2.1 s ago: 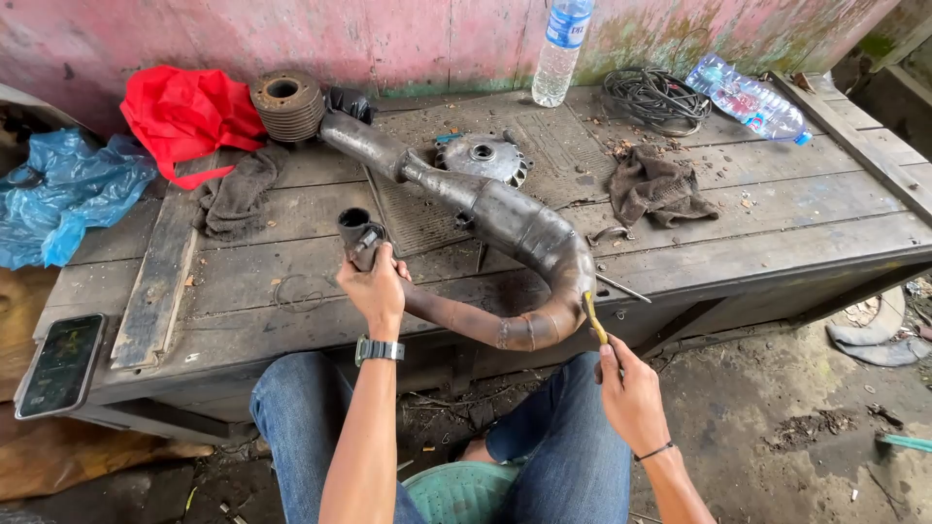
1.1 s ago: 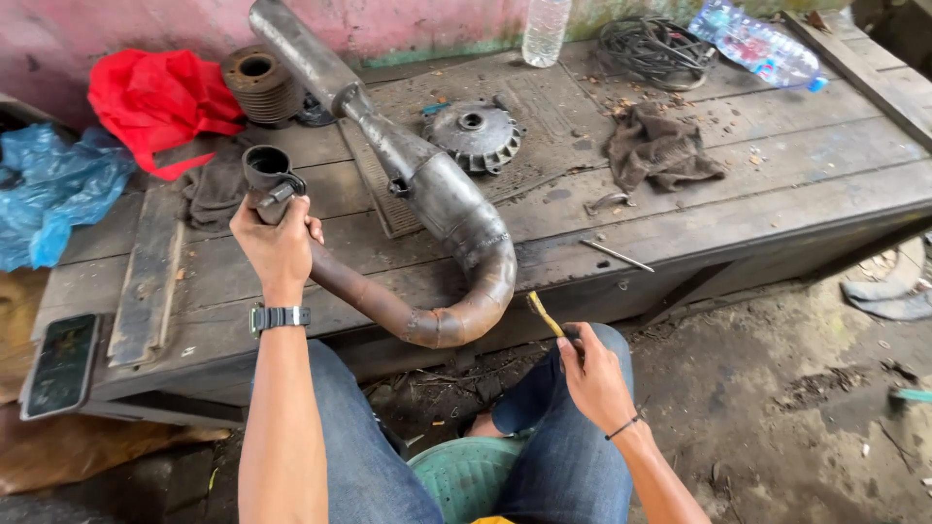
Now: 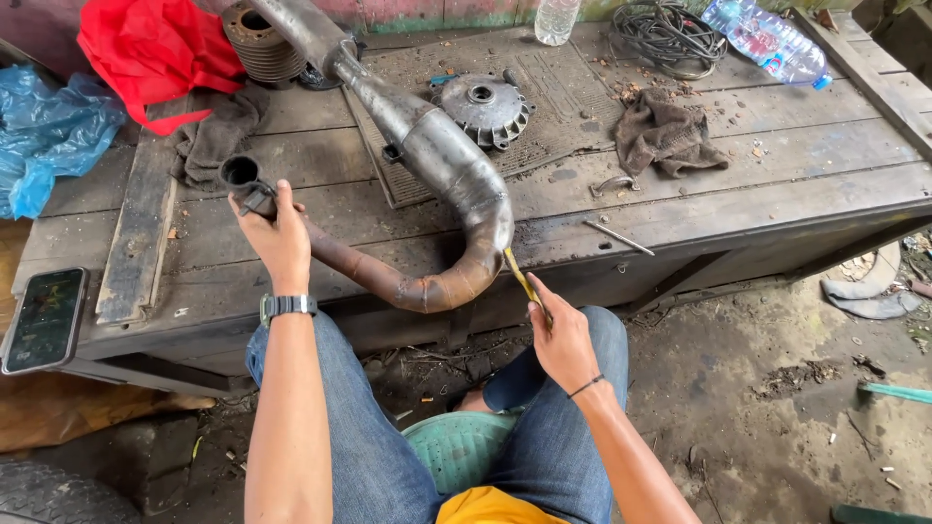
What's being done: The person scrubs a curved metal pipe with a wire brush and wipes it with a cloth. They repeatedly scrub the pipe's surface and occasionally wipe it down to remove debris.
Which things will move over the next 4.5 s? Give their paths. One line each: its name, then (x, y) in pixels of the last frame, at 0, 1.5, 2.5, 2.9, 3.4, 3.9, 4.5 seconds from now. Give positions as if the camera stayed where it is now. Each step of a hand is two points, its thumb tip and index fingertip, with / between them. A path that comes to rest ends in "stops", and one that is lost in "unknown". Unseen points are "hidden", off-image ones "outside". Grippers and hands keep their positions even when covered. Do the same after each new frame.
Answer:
curved metal exhaust pipe: (460, 175) (457, 175) (456, 176) (456, 160) (450, 158) (421, 156) (421, 156)
yellow-handled wire brush: (521, 277) (488, 294) (533, 231) (575, 227) stops
brown rag: (664, 135) (664, 135) (664, 135) (664, 135) (667, 109) (697, 151) (613, 259)
left hand: (277, 187)/(255, 175) (457, 313)/(429, 276) (452, 312)/(430, 276) (442, 311)/(433, 277) (441, 303)/(430, 273) (676, 311)/(624, 152) (573, 244)/(569, 242)
right hand: (533, 308)/(527, 276) (503, 327)/(494, 295) (542, 258)/(539, 236) (592, 202)/(603, 201) (711, 86)/(720, 94) (782, 188)/(803, 120) (601, 272)/(649, 268)

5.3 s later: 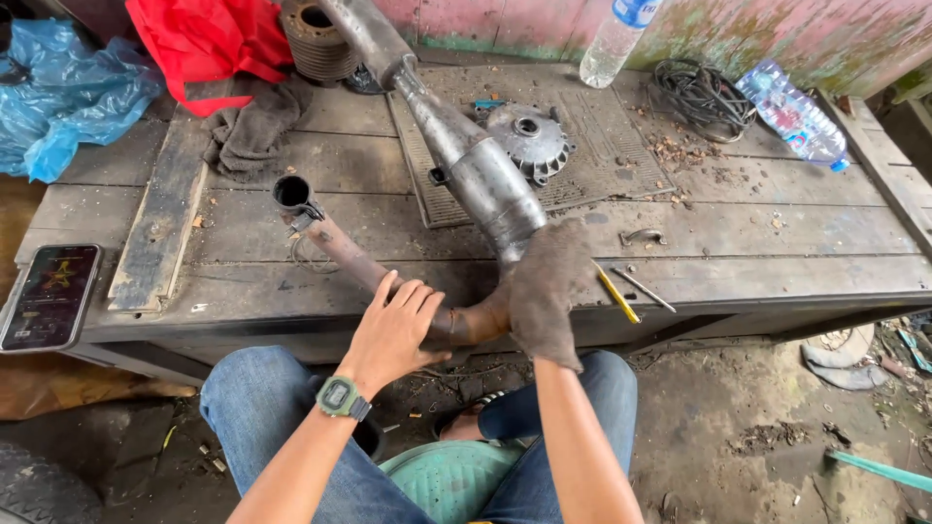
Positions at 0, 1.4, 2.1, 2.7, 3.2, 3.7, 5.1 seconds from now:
brown rag: (549, 288) (452, 299) (483, 314) (497, 305) (508, 309) (457, 356) (661, 220)
left hand: (446, 356)/(442, 297) (432, 313)/(428, 312) (425, 326)/(439, 306) (436, 321)/(447, 303) (440, 331)/(442, 300) (430, 327)/(443, 296) (495, 347)/(503, 301)
right hand: (519, 279)/(547, 256) (445, 346)/(444, 310) (483, 330)/(521, 304) (518, 304)/(547, 278) (542, 279)/(550, 260) (529, 302)/(531, 298) (616, 293)/(628, 294)

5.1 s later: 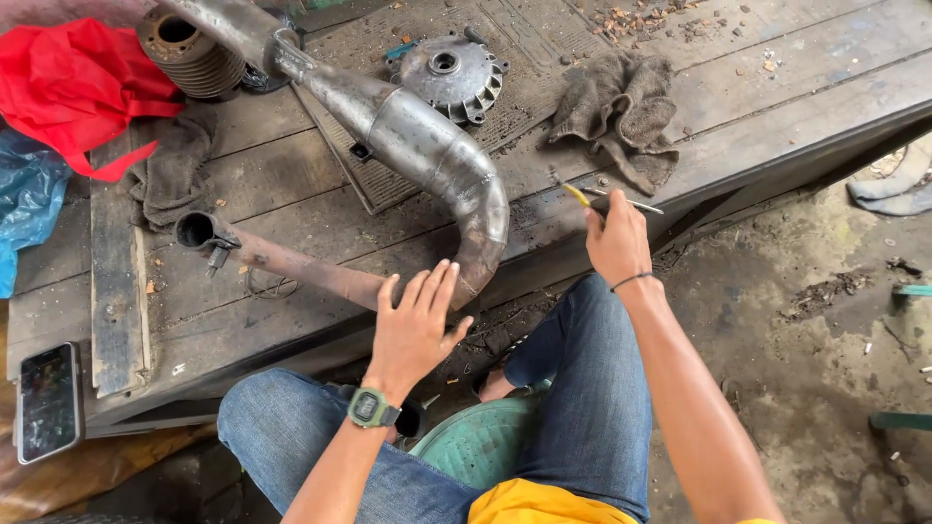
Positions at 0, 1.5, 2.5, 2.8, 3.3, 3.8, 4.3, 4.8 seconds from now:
yellow-handled wire brush: (580, 196) (519, 239) (523, 244) (522, 240) (515, 241) (511, 239) (470, 276) (506, 289)
left hand: (467, 316)/(458, 269) (454, 316)/(424, 282) stops
right hand: (588, 216)/(603, 212) (521, 283)/(523, 245) (526, 274)/(523, 239) (530, 273)/(525, 238) (524, 284)/(521, 245) (532, 282)/(517, 240) (495, 300)/(483, 267) (511, 306)/(509, 278)

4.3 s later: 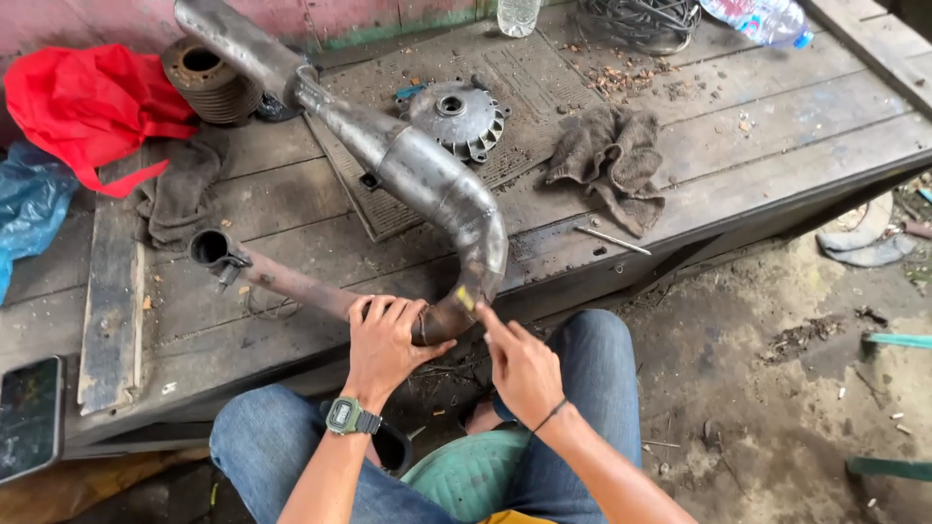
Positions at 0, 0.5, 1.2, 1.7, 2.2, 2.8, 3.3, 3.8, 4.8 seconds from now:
yellow-handled wire brush: (470, 304) (503, 319) (494, 323) (505, 300) (474, 346) (464, 336) (466, 328) (465, 324) (475, 294)
left hand: (448, 347)/(424, 306) (449, 344)/(425, 308) (452, 343)/(426, 307) (452, 343)/(425, 307) (460, 341)/(426, 304) (445, 344)/(426, 303) (441, 342)/(417, 298) (279, 295)/(266, 293) (270, 244)/(219, 239)
right hand: (494, 329)/(483, 296) (508, 336)/(506, 309) (497, 346)/(497, 320) (502, 330)/(502, 308) (478, 357)/(486, 329) (482, 357)/(477, 327) (488, 355)/(480, 322) (487, 355)/(475, 326) (491, 333)/(480, 303)

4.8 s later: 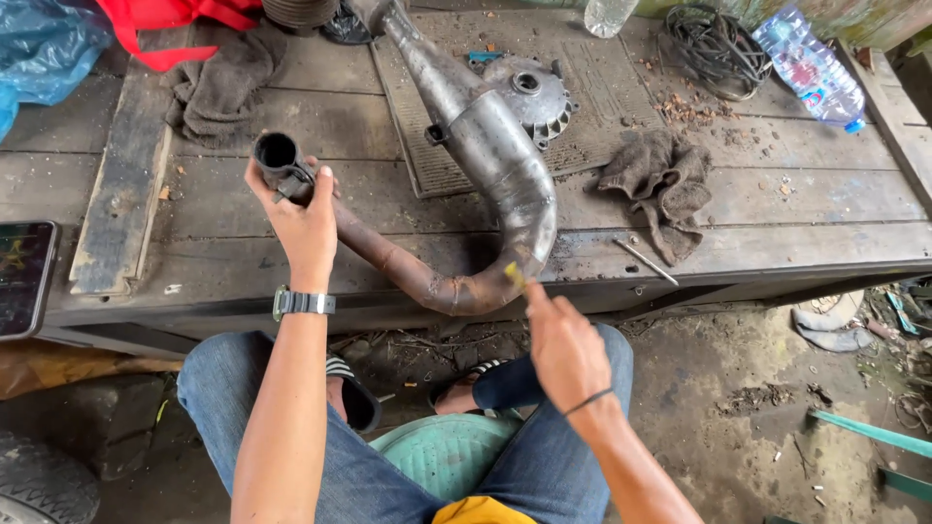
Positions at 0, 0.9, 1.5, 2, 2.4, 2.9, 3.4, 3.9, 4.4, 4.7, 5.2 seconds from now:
yellow-handled wire brush: (518, 278) (497, 301) (521, 285) (502, 288) (498, 297) (528, 297) (511, 315) (492, 324) (500, 325) (505, 321) (541, 303)
left hand: (324, 172)/(273, 152) (328, 172)/(325, 179) stops
right hand: (526, 320)/(519, 288) (519, 329)/(510, 303) (533, 319)/(527, 289) (526, 320)/(519, 288) (517, 329)/(510, 301) (524, 331)/(520, 301) (509, 337)/(510, 315) (502, 339)/(504, 319) (498, 345)/(499, 325) (507, 338)/(511, 317) (534, 320)/(540, 299)

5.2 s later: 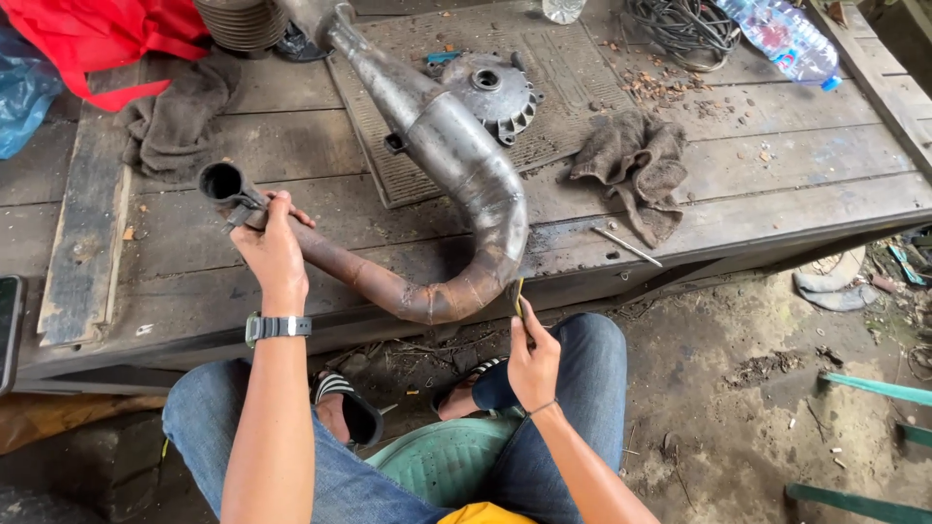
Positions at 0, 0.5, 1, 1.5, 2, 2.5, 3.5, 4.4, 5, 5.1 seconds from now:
curved metal exhaust pipe: (466, 157) (469, 156) (474, 156) (466, 157) (443, 164) (457, 159) stops
yellow-handled wire brush: (520, 303) (505, 307) (518, 278) (517, 236) (496, 254) (471, 240) (493, 239) (482, 243) (482, 239) (494, 248)
left hand: (283, 195)/(280, 202) (283, 196)/(289, 214) (285, 197)/(283, 205) (287, 198)/(286, 203) (387, 273)/(347, 253) (473, 318)/(448, 280) (474, 320)/(448, 279) stops
right hand: (515, 321)/(519, 298) (507, 324)/(513, 301) (515, 298)/(518, 279) (543, 277)/(520, 239) (532, 266)/(508, 259) (517, 259)/(483, 246) (530, 262)/(512, 256) (528, 262)/(491, 234) (506, 248)/(518, 254) (513, 253)/(520, 258)

